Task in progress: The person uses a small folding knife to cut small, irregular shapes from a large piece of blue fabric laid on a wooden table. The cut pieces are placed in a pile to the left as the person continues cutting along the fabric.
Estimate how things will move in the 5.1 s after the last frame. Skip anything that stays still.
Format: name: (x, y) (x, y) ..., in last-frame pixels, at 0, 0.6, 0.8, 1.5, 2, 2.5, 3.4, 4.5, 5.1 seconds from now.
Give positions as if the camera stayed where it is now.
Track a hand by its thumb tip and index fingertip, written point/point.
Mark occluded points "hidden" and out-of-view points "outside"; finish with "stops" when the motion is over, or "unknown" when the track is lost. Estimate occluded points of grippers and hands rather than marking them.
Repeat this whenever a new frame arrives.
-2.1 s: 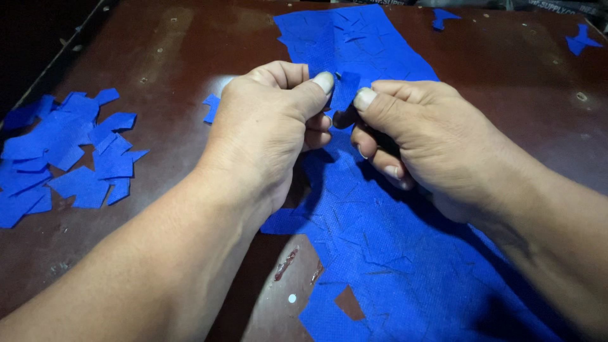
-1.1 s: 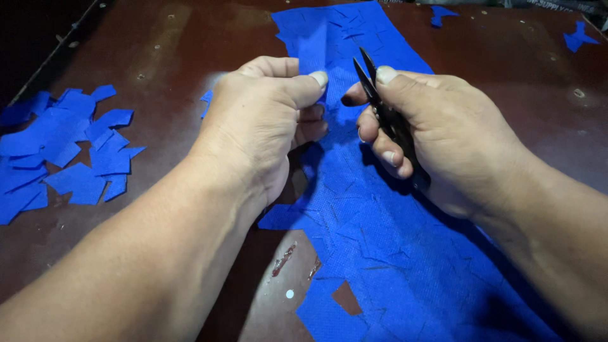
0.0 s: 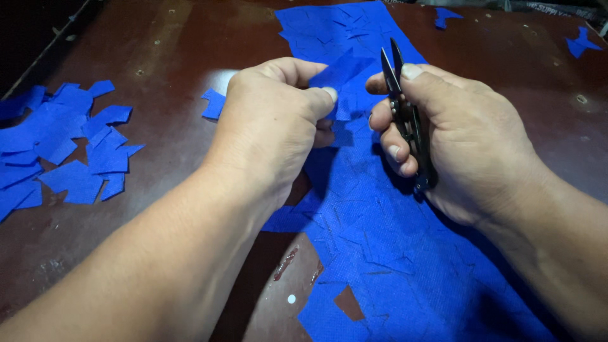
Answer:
black thread snips: (407, 118) (397, 127) (387, 131) (381, 134) (382, 135) (388, 133) (383, 137) (392, 128) (431, 158)
large blue fabric sheet: (388, 194) (388, 194) (388, 194) (388, 194) (388, 194) (388, 194) (388, 194) (388, 194) (394, 170)
small blue fabric cutout: (342, 80) (339, 82) (332, 80) (334, 98) (336, 97) (339, 101) (185, 100) hidden hidden
left hand: (335, 94)/(337, 79) (333, 93)/(320, 76) (330, 79)/(311, 76) (331, 75)/(330, 85) (331, 77)/(330, 87) (336, 82)/(338, 90) (171, 102)/(172, 67) (74, 117)/(61, 80) (357, 211)/(348, 151)
right hand: (398, 74)/(370, 85) (386, 81)/(358, 101) (366, 89)/(348, 111) (359, 93)/(351, 115) (358, 90)/(351, 115) (363, 86)/(355, 107) (369, 92)/(348, 114) (386, 83)/(355, 101) (421, 173)/(415, 139)

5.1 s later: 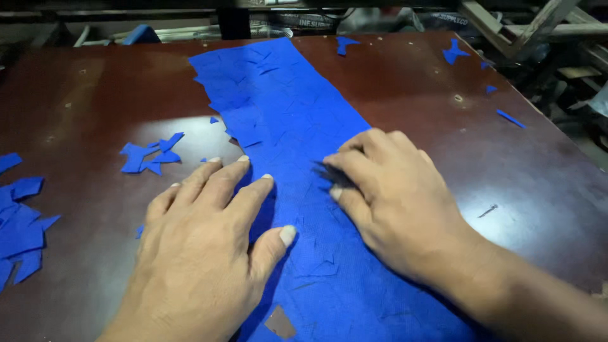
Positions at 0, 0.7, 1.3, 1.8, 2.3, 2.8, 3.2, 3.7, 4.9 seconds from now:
black thread snips: (340, 178) (357, 165) (356, 162) (352, 139) (348, 132) (346, 137) (350, 125) (317, 171) (415, 128)
large blue fabric sheet: (309, 195) (313, 192) (304, 209) (310, 201) (304, 189) (301, 152) (299, 136) (299, 121) (307, 133)
left hand: (286, 236)/(270, 183) (251, 195)/(269, 184) (257, 170)/(241, 161) (267, 158)/(234, 159) (256, 143)/(232, 135) (228, 149)/(234, 144) (254, 145)/(245, 142) (260, 125)/(261, 128) (329, 194)/(296, 170)
right hand: (334, 192)/(325, 164) (346, 180)/(351, 155) (340, 172)/(353, 151) (336, 149)/(350, 128) (335, 147)/(344, 124) (336, 151)/(350, 126) (341, 138)/(353, 113) (320, 181)/(305, 162) (402, 129)/(390, 123)

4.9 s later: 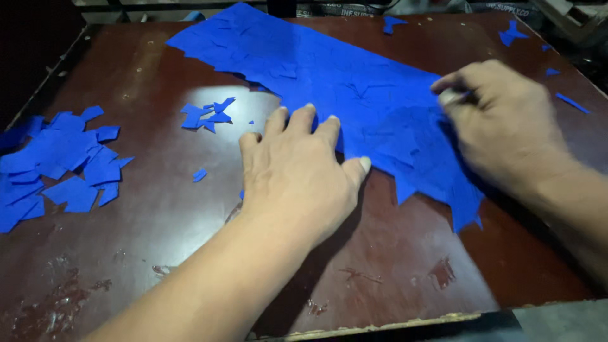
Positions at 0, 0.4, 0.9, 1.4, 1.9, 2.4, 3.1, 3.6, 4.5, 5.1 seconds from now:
black thread snips: (464, 95) (460, 111) (423, 123) (435, 122) (438, 126) (416, 139) (512, 109) (490, 91) (370, 158) (375, 159)
large blue fabric sheet: (347, 95) (350, 80) (344, 75) (333, 82) (337, 82) (332, 78) (333, 79) (327, 74) (310, 70) (310, 67)
left hand: (365, 157)/(334, 136) (366, 135)/(326, 105) (369, 138)/(329, 104) (320, 113)/(272, 104) (310, 84)/(300, 92) (301, 91)/(293, 86) (298, 91)/(284, 83) (314, 85)/(299, 76) (300, 70)/(299, 81) (317, 90)/(298, 79)
right hand: (449, 97)/(436, 91) (453, 110)/(437, 94) (399, 133)/(397, 107) (420, 134)/(418, 124) (422, 130)/(416, 128) (385, 129)/(374, 130) (487, 101)/(475, 77) (454, 76)/(444, 58) (351, 115)/(329, 138) (355, 113)/(335, 135)

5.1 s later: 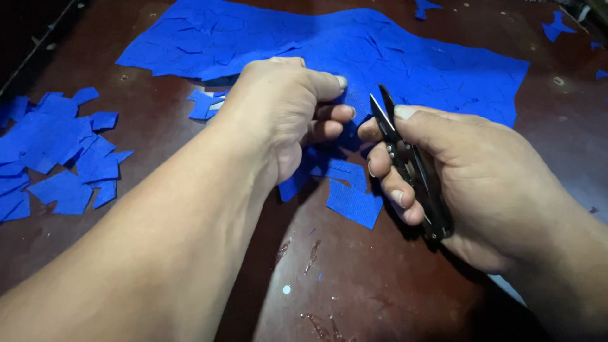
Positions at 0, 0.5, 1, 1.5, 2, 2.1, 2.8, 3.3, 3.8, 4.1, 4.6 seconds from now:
black thread snips: (410, 166) (418, 173) (450, 172) (498, 154) (489, 134) (494, 133) (498, 208) (486, 209) (483, 187) (492, 181) (491, 182)
large blue fabric sheet: (337, 52) (352, 41) (360, 48) (362, 63) (356, 56) (353, 57) (360, 73) (368, 73) (363, 79) (367, 78) (358, 87)
left hand: (344, 80)/(321, 65) (384, 47)/(375, 72) (427, 76)/(410, 88) (384, 109)/(379, 94) (417, 109)/(414, 116) (426, 110)/(421, 115) (444, 90)/(435, 102) (448, 74)/(439, 103) (455, 78)/(443, 110) (462, 80)/(445, 116) (455, 81)/(434, 117)
right hand: (392, 111)/(364, 135) (412, 112)/(376, 137) (438, 111)/(411, 138) (499, 93)/(457, 112) (479, 90)/(450, 100) (491, 86)/(456, 100) (481, 147)/(438, 163) (492, 151)/(442, 163) (491, 133)/(450, 145) (503, 123)/(475, 152) (483, 138)/(488, 155)

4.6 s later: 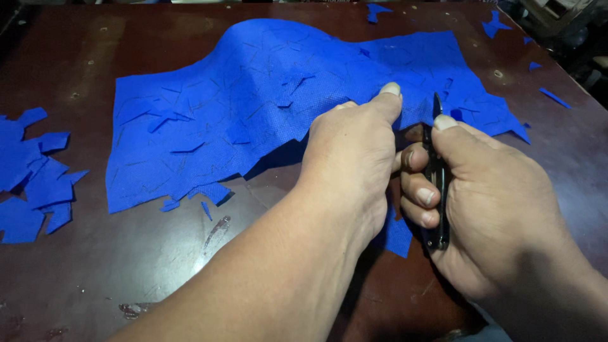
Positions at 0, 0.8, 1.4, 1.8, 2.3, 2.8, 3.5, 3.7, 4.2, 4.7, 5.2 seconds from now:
black thread snips: (436, 173) (435, 173) (440, 172) (435, 168) (436, 170) (432, 170) (423, 181) (427, 182) (502, 159) (443, 122) (432, 141)
large blue fabric sheet: (309, 93) (300, 95) (301, 96) (297, 98) (297, 97) (300, 97) (308, 92) (311, 90) (301, 92) (299, 89) (305, 85)
left hand: (396, 83)/(380, 117) (389, 86)/(364, 122) (387, 91)/(368, 121) (382, 92)/(366, 118) (382, 96)/(366, 119) (377, 96)/(365, 114) (367, 97)/(350, 108) (369, 101)/(352, 123) (361, 108)/(337, 116) (360, 125)/(344, 120) (348, 110)/(331, 116)
right hand: (427, 134)/(431, 148) (425, 125)/(426, 145) (429, 121)/(429, 148) (425, 117)/(429, 141) (420, 115)/(414, 152) (413, 116)/(409, 163) (402, 124)/(397, 174) (407, 125)/(398, 177) (474, 105)/(408, 156) (438, 77)/(408, 88) (428, 94)/(400, 100)

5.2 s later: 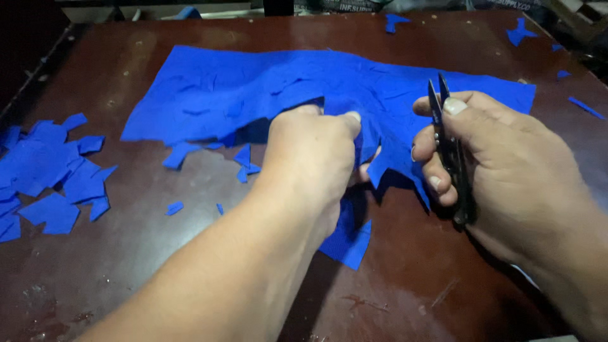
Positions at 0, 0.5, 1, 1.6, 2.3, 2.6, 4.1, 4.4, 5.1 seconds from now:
black thread snips: (450, 150) (452, 163) (439, 176) (425, 175) (418, 182) (415, 182) (415, 199) stops
large blue fabric sheet: (323, 93) (322, 90) (322, 87) (324, 85) (324, 85) (322, 85) (335, 87) stops
left hand: (365, 118)/(346, 123) (357, 109)/(345, 106) (356, 106)/(328, 104) (364, 112)/(332, 117) (370, 112)/(310, 92) (369, 111)/(303, 94) (355, 112)/(344, 119) stops
right hand: (447, 103)/(418, 109) (431, 122)/(397, 138) (411, 145)/(378, 168) (398, 129)/(384, 166) (394, 131)/(385, 163) (393, 136)/(380, 158) (395, 139)/(374, 173) stops

